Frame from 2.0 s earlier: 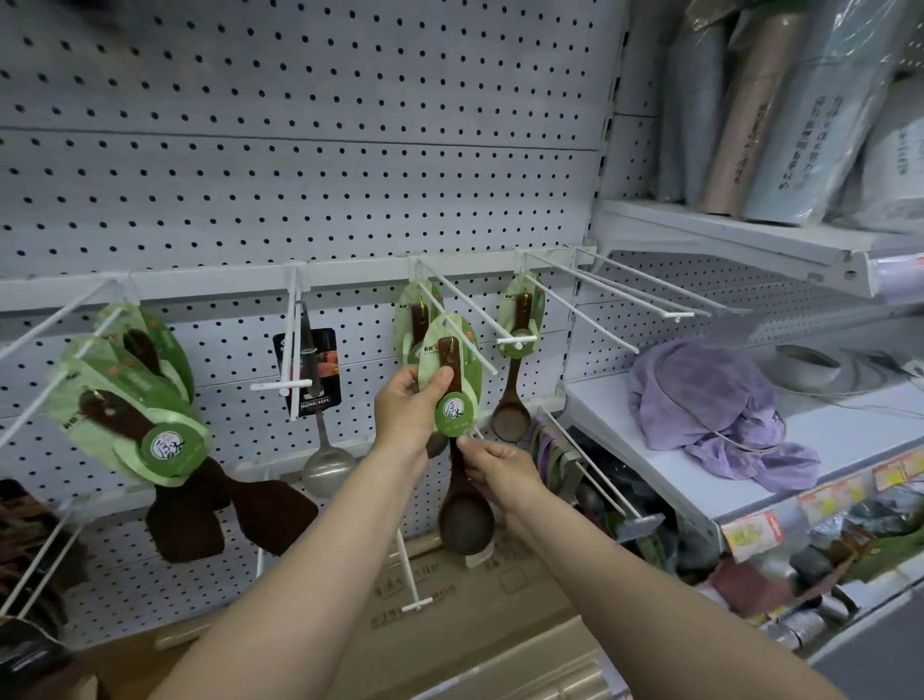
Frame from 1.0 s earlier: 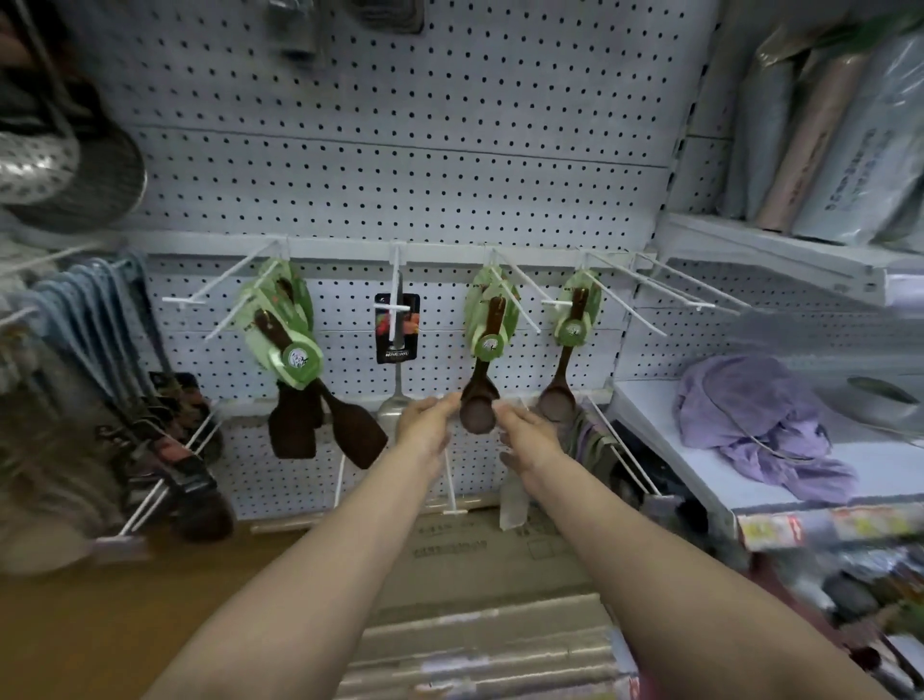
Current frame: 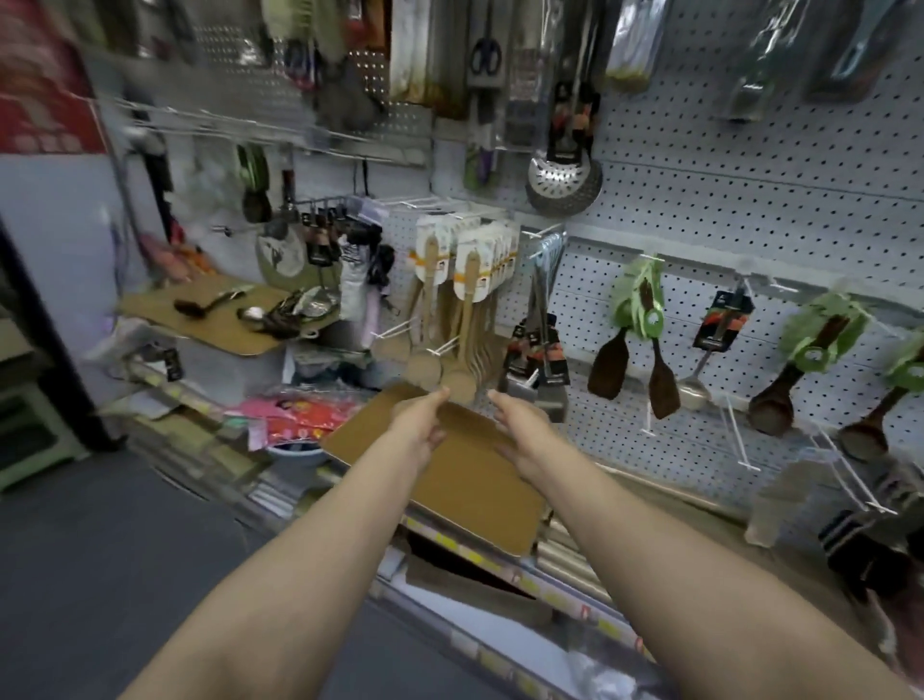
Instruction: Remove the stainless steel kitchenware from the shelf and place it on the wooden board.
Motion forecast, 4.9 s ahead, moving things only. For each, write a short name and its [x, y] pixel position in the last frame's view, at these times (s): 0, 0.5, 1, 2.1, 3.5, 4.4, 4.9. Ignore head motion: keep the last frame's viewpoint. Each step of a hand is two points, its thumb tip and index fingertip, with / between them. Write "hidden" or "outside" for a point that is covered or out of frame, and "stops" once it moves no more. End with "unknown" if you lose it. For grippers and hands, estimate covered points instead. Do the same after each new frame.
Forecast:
steel ladle with black label: hidden [276, 310] [276, 310] [276, 310] [270, 304] [267, 313] [335, 375]
left hand: [452, 389]/[440, 396] [230, 354]/[229, 364] [191, 310]/[191, 322] [278, 281]/[278, 288] [289, 290]/[286, 298] [284, 292]/[287, 291] [361, 348]/[364, 343]
right hand: [484, 392]/[491, 398] [267, 363]/[272, 368] [219, 310]/[224, 319] [277, 286]/[277, 301] [269, 275]/[269, 294] [263, 315]/[259, 316] [328, 375]/[317, 380]

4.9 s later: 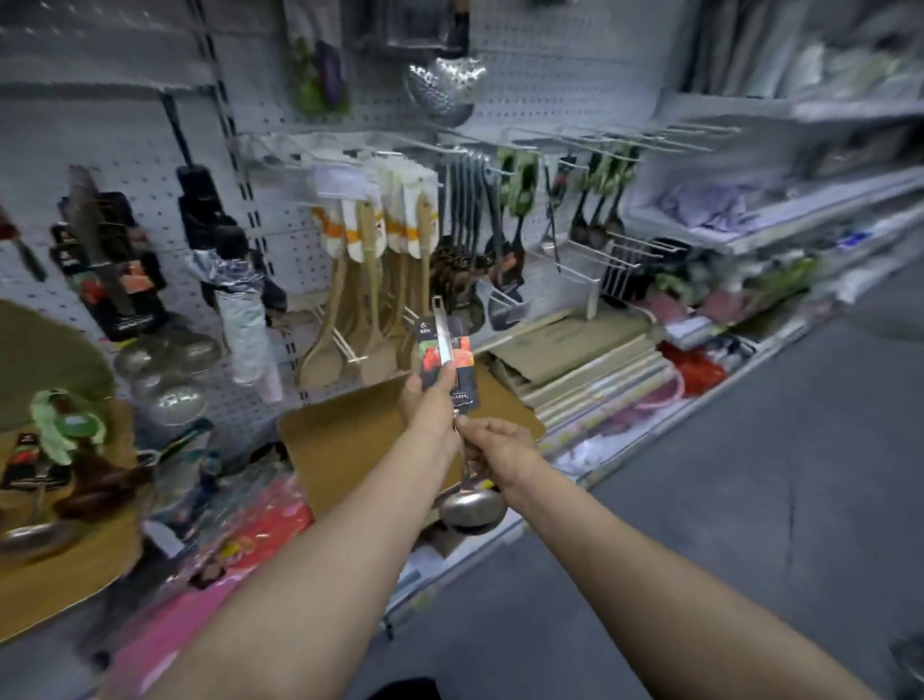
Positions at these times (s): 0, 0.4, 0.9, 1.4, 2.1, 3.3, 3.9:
steel ladle with black label: [458, 417] [569, 347] [617, 277] [640, 237] [646, 230] [569, 210] [584, 201]
left hand: [455, 367]/[446, 361] [571, 304]/[563, 300] [615, 237]/[608, 242] [639, 199]/[635, 203] [639, 196]/[635, 200] [574, 187]/[568, 189] [578, 196]/[564, 200]
right hand: [456, 423]/[461, 436] [567, 350]/[571, 358] [618, 280]/[619, 285] [637, 250]/[635, 258] [642, 243]/[641, 249] [565, 226]/[563, 230] [587, 221]/[586, 223]

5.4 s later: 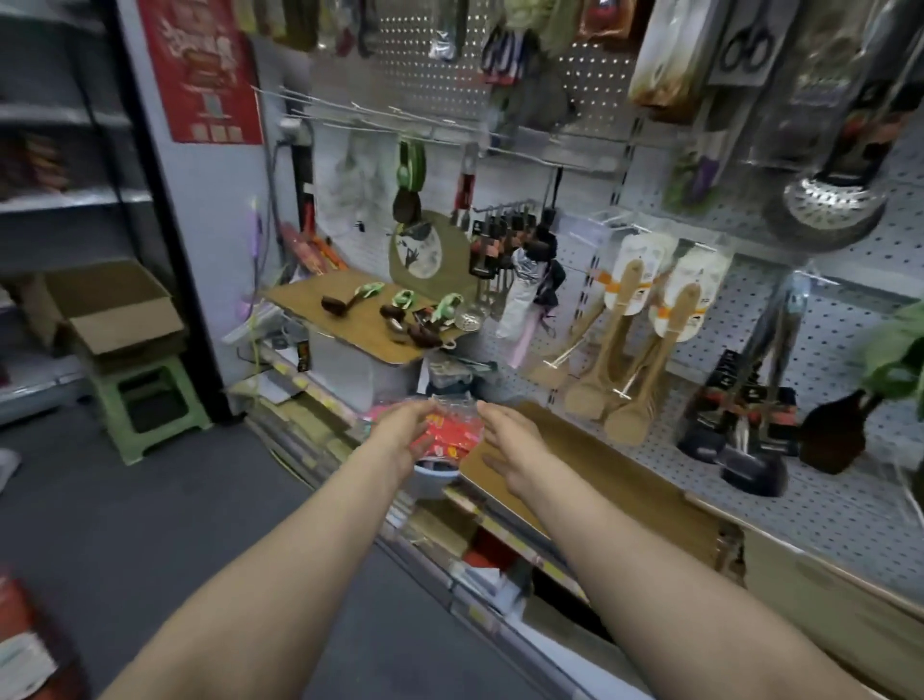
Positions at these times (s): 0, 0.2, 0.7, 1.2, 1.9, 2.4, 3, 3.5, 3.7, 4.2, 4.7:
steel ladle with black label: [427, 322] [427, 322] [427, 322] [427, 322] [427, 322] [416, 326] [409, 315] [405, 288] [404, 289] [429, 323] [523, 388]
left hand: [439, 406]/[434, 406] [386, 384]/[383, 386] [349, 319]/[345, 322] [376, 289]/[373, 294] [430, 291]/[427, 295] [442, 310]/[436, 322] [429, 304]/[420, 306] [425, 274]/[422, 274] [422, 269]/[417, 267] [455, 297]/[452, 297] [564, 351]/[561, 352]
right hand: [475, 407]/[474, 411] [415, 386]/[416, 391] [375, 320]/[377, 326] [392, 299]/[396, 308] [408, 291]/[415, 310] [415, 295]/[422, 311] [411, 294]/[414, 306] [409, 287]/[406, 288] [408, 289]/[410, 295] [432, 323]/[435, 327] [530, 384]/[522, 391]

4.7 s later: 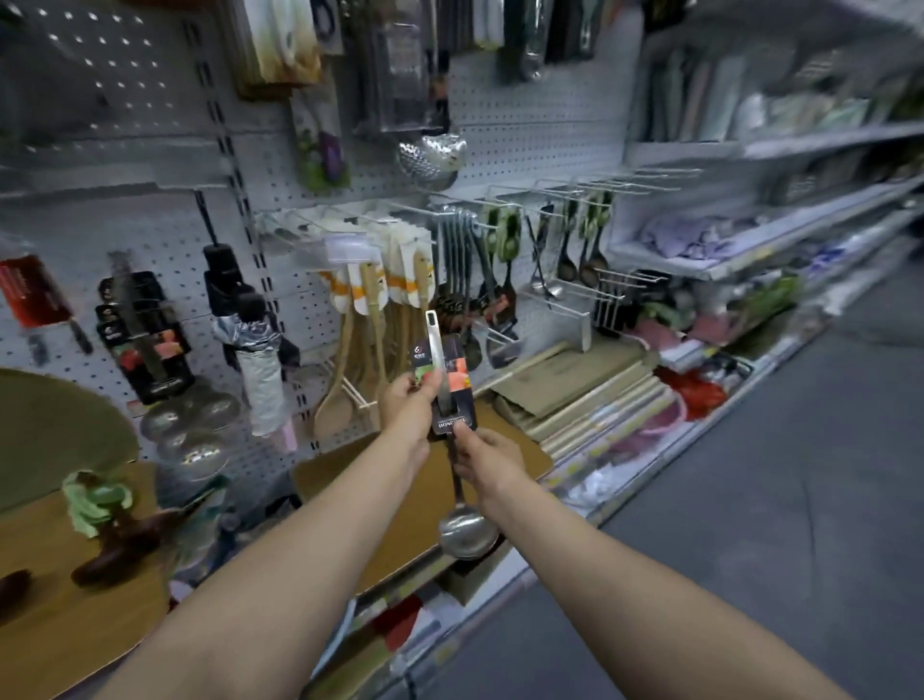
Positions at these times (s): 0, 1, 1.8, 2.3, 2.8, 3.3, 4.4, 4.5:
steel ladle with black label: [450, 436] [632, 288] [645, 254] [622, 253] [594, 245] [602, 245] [600, 241] [597, 239]
left hand: [441, 373]/[440, 376] [617, 250]/[599, 255] [614, 231]/[609, 231] [595, 234]/[591, 235] [570, 232]/[567, 232] [574, 231]/[573, 231] [572, 232]/[567, 233] [572, 235]/[562, 240]
right hand: [453, 426]/[452, 438] [622, 288]/[626, 296] [621, 266]/[625, 272] [600, 268]/[599, 273] [574, 260]/[573, 266] [580, 258]/[578, 267] [600, 244]/[591, 259] [605, 246]/[594, 263]

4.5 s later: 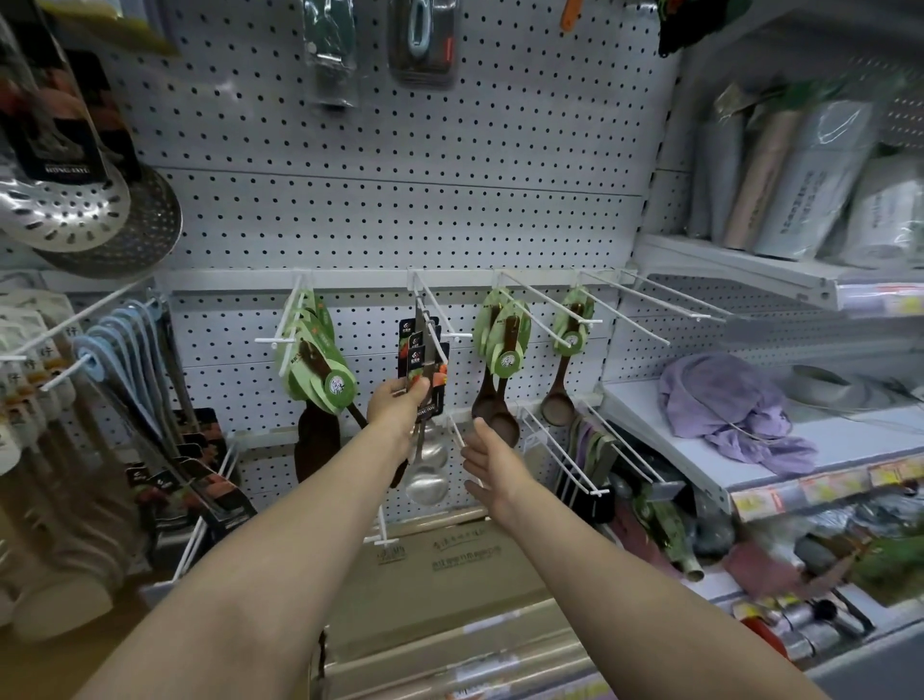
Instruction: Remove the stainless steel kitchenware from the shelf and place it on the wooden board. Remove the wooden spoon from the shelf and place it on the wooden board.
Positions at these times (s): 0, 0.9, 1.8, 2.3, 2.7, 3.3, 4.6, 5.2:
left hand: [426, 381]/[417, 383] outside outside outside outside outside outside outside
right hand: [471, 421]/[458, 439] [3, 570]/[41, 573] outside outside outside outside outside outside

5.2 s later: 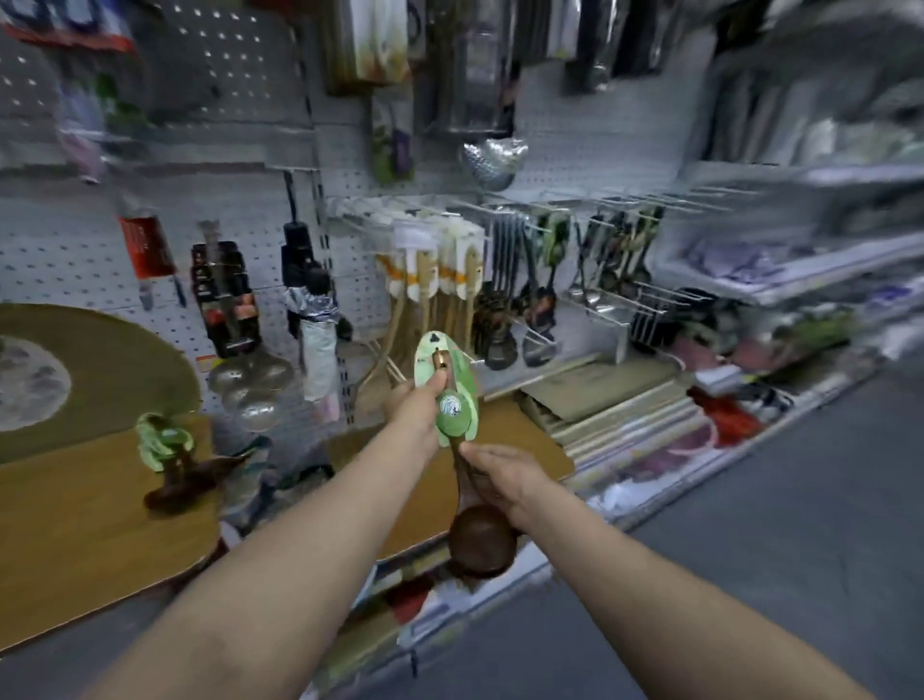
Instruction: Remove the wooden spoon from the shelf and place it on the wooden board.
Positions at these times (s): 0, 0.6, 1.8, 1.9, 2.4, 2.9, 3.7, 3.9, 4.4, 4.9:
dark wooden spoon with green label: [461, 452] [645, 369] [691, 285] [689, 283] [666, 280] [635, 273] [628, 260] stops
left hand: [445, 374]/[448, 378] [654, 311]/[648, 310] [702, 238]/[696, 240] [703, 236]/[694, 238] [683, 235]/[675, 238] [651, 233]/[644, 233] [651, 245]/[636, 250] [660, 262]/[646, 267] [680, 316]/[665, 327] [624, 375]/[611, 388]
right hand: [453, 455]/[457, 456] [653, 357]/[656, 363] [704, 273]/[698, 281] [704, 272]/[698, 279] [683, 269]/[681, 274] [648, 264]/[648, 266] [657, 263]/[652, 268] [667, 270]/[665, 274] [686, 314]/[682, 317] [639, 357]/[639, 357]

